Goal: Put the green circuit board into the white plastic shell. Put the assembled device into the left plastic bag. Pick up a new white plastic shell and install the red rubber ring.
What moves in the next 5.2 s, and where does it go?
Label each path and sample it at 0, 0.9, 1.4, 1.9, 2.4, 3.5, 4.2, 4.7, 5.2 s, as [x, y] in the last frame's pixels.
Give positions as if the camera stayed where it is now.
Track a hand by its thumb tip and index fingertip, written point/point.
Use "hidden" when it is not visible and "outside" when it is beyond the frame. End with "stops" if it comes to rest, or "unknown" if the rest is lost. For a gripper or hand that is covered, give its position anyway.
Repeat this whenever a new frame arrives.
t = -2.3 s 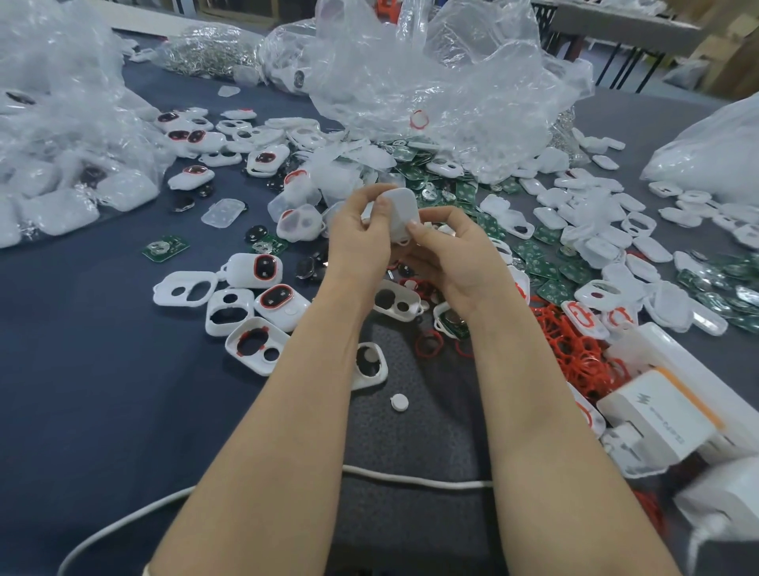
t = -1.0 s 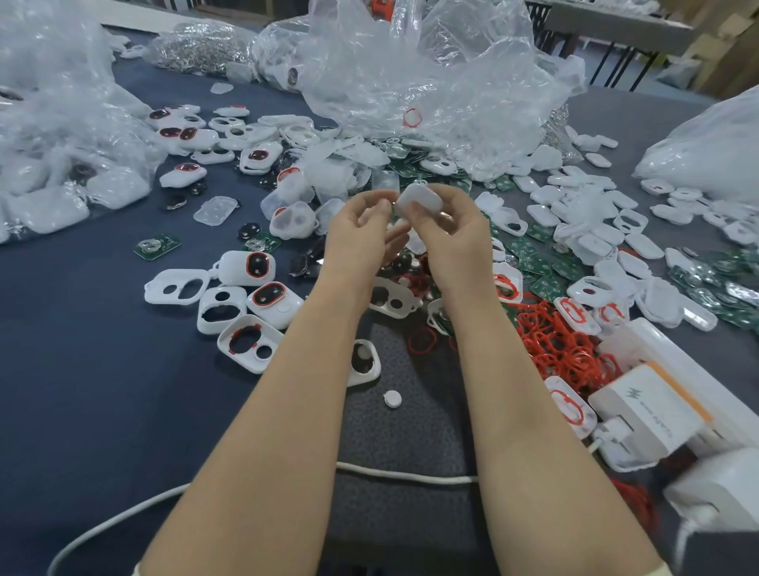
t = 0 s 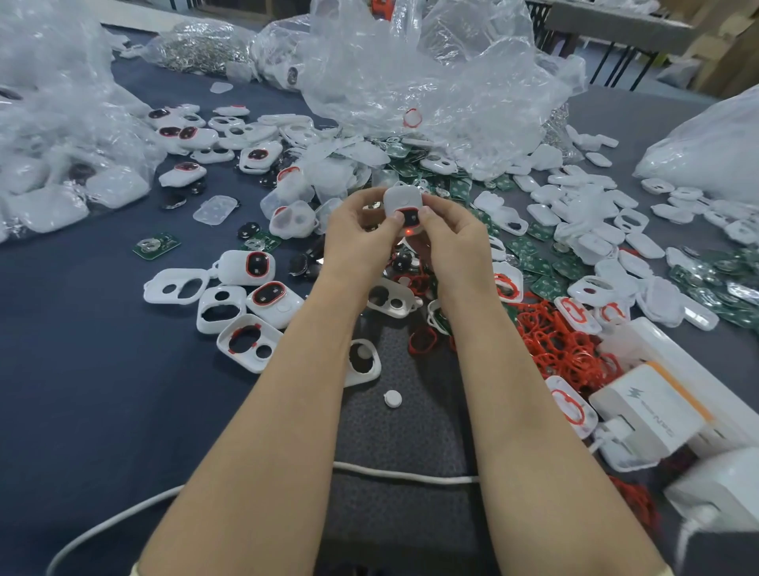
assembled white device with red-rimmed black face: [403, 208] [409, 216] [426, 219] [169, 122] hidden hidden hidden hidden hidden
white plastic shell with two holes: hidden hidden hidden hidden hidden hidden [383, 194] [365, 198] [379, 194]
left hand: [399, 217]/[394, 197] [402, 221]/[406, 197] [407, 220]/[425, 193] [152, 119]/[137, 112] [30, 131]/[41, 121] [165, 149]/[168, 137] [376, 194]/[392, 207] [356, 182]/[366, 187] [375, 187]/[382, 197]
right hand: [420, 211]/[413, 198] [410, 212]/[401, 213] [423, 217]/[416, 214] [187, 122]/[207, 136] [124, 131]/[101, 121] [214, 230]/[217, 228] [439, 227]/[439, 223] [399, 256]/[412, 244] [442, 209]/[436, 203]

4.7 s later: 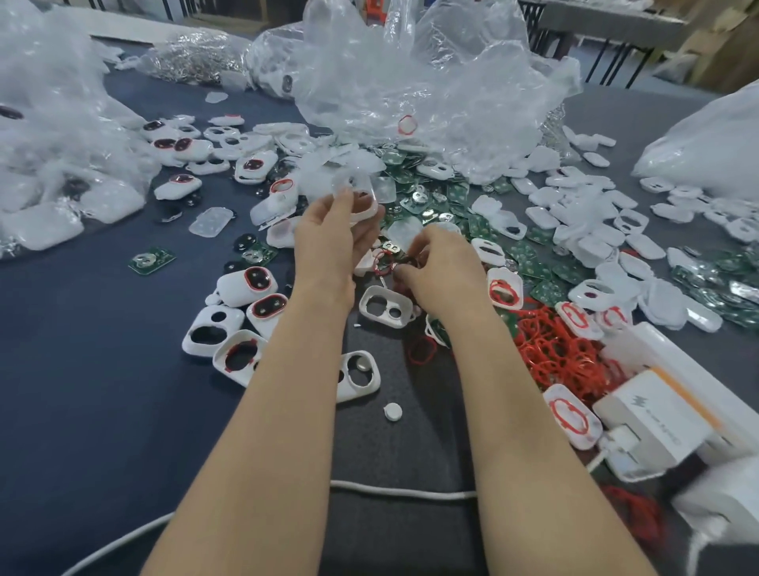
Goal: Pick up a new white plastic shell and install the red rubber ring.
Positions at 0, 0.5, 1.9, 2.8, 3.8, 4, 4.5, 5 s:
white plastic shell with two holes: [359, 207] [373, 202] [376, 216] [398, 209] [408, 212] stops
red rubber ring: hidden [431, 248] [424, 218] [405, 220] stops
left hand: [350, 191]/[360, 196] [370, 195]/[377, 206] [396, 222]/[395, 218] [397, 204]/[418, 213] [399, 216]/[418, 217] [412, 215]/[421, 216] [401, 221]/[416, 216] [399, 221]/[415, 210]
right hand: [396, 264]/[409, 251] [438, 216]/[432, 210] [422, 216]/[424, 211] [418, 208]/[418, 213] [426, 211]/[425, 217] [427, 211]/[425, 219] [420, 214]/[419, 222] [418, 217]/[413, 217]

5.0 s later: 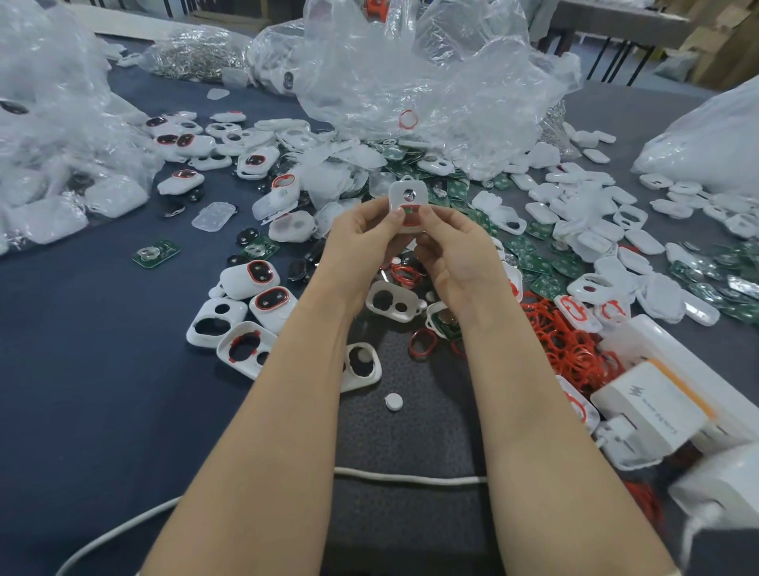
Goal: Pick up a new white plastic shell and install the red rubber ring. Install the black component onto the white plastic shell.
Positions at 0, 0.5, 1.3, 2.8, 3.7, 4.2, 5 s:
white plastic shell with two holes: [408, 205] [403, 202] [193, 172] [393, 196] [398, 212] [413, 206] [415, 206]
red rubber ring: [410, 215] [407, 213] hidden hidden hidden [411, 198] hidden
black oval component: hidden hidden hidden [395, 205] [410, 207] [434, 211] hidden
left hand: [400, 215]/[416, 205] [396, 215]/[409, 206] [215, 169]/[218, 170] [388, 212]/[387, 197] [384, 220]/[396, 201] [412, 220]/[418, 199] [408, 205]/[414, 209]
right hand: [419, 211]/[414, 211] [403, 214]/[407, 210] [291, 265]/[279, 264] [395, 219]/[390, 217] [422, 203]/[415, 185] [443, 206]/[442, 198] [417, 210]/[419, 197]

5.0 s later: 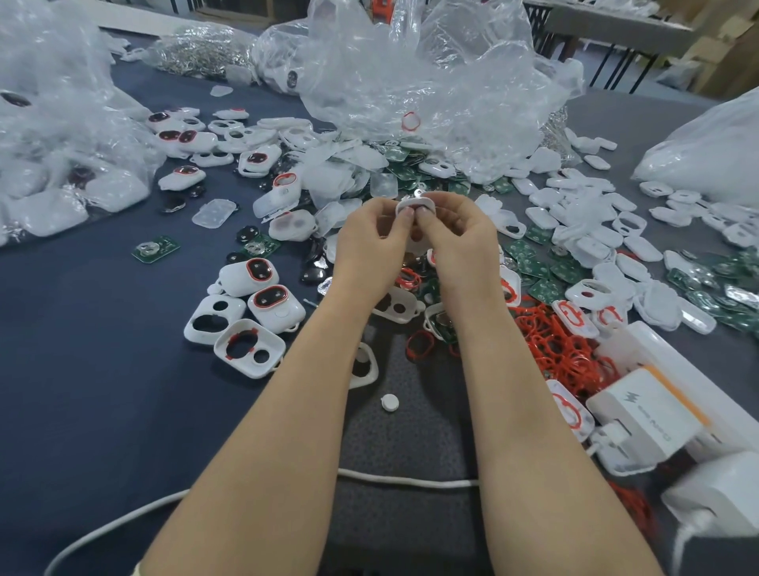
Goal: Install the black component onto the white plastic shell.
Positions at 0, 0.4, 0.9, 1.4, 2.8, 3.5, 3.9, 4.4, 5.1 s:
white plastic shell with two holes: [415, 208] [412, 215] [398, 203] [427, 214] [339, 203] [315, 195] [333, 196] [375, 201] [393, 202]
black oval component: hidden hidden hidden [431, 203] [334, 196] [308, 189] [325, 190] [370, 194] [392, 195]
small round white button: hidden hidden hidden hidden [349, 279] hidden hidden [405, 209] [405, 211]
left hand: [408, 207]/[415, 211] [404, 215]/[413, 217] [393, 212]/[397, 192] [390, 215]/[406, 185] [321, 193]/[323, 198] [294, 191]/[297, 196] [317, 189]/[319, 191] [366, 202]/[364, 192] [393, 213]/[393, 191]
right hand: [418, 212]/[420, 199] [418, 218]/[419, 210] [399, 207]/[395, 205] [440, 211]/[430, 206] [435, 251]/[413, 245] [346, 270]/[346, 263] [358, 266]/[355, 248] [403, 213]/[405, 202] [412, 212]/[410, 207]

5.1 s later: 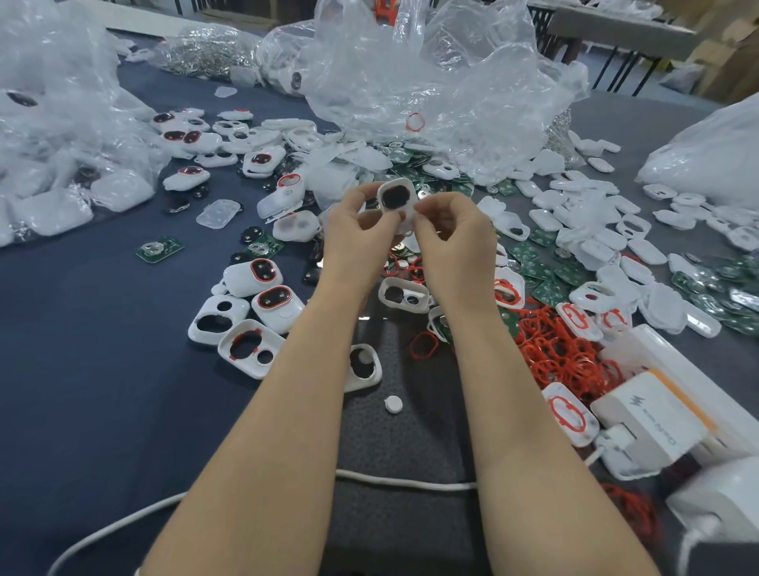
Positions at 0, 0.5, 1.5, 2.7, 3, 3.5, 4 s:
white plastic shell with two holes: [397, 203] [406, 201] [412, 212] [349, 203] [349, 204] [357, 210] [397, 222]
black oval component: [396, 196] [404, 196] [411, 207] [343, 197] [344, 198] [352, 205] [392, 214]
translucent plastic insert: [408, 232] [408, 232] [408, 232] [408, 232] [408, 232] [406, 233] [417, 202]
left hand: [397, 215]/[397, 193] [403, 225]/[404, 191] [410, 225]/[423, 197] [349, 215]/[339, 192] [347, 215]/[341, 195] [360, 214]/[353, 200] [391, 217]/[394, 210]
right hand: [416, 214]/[414, 209] [413, 209]/[419, 203] [415, 215]/[420, 219] [459, 232]/[449, 225] [419, 233]/[401, 225] [411, 224]/[415, 216] [418, 205]/[422, 202]

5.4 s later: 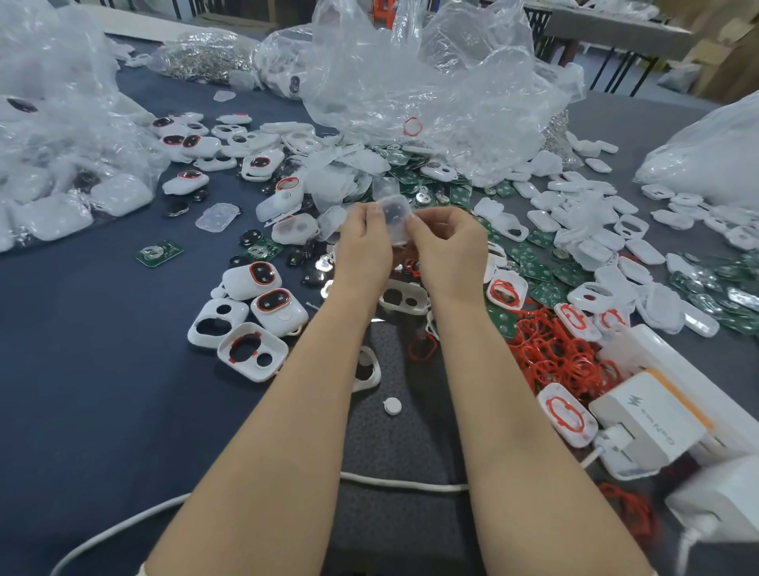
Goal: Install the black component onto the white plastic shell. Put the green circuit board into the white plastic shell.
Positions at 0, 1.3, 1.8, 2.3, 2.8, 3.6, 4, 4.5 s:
white plastic shell with two holes: [394, 220] [342, 212] [355, 216] [373, 224] [368, 222] [399, 234] stops
translucent plastic insert: [395, 219] [342, 212] [355, 216] [372, 224] [368, 222] [399, 234] hidden hidden
green circuit board with coin cell: hidden hidden hidden [407, 249] [406, 248] [427, 206] [405, 229] [404, 232]
left hand: [375, 205]/[394, 210] [339, 210]/[334, 199] [360, 218]/[353, 203] [374, 229]/[373, 211] [370, 225]/[368, 211] [384, 210]/[401, 217] [379, 202]/[406, 217] [379, 201]/[411, 217]
right hand: [407, 214]/[410, 218] [450, 217]/[440, 208] [400, 248]/[395, 226] [398, 250]/[408, 234] [412, 224]/[411, 229] [435, 207]/[433, 185] [415, 219]/[406, 207] [418, 220]/[405, 205]

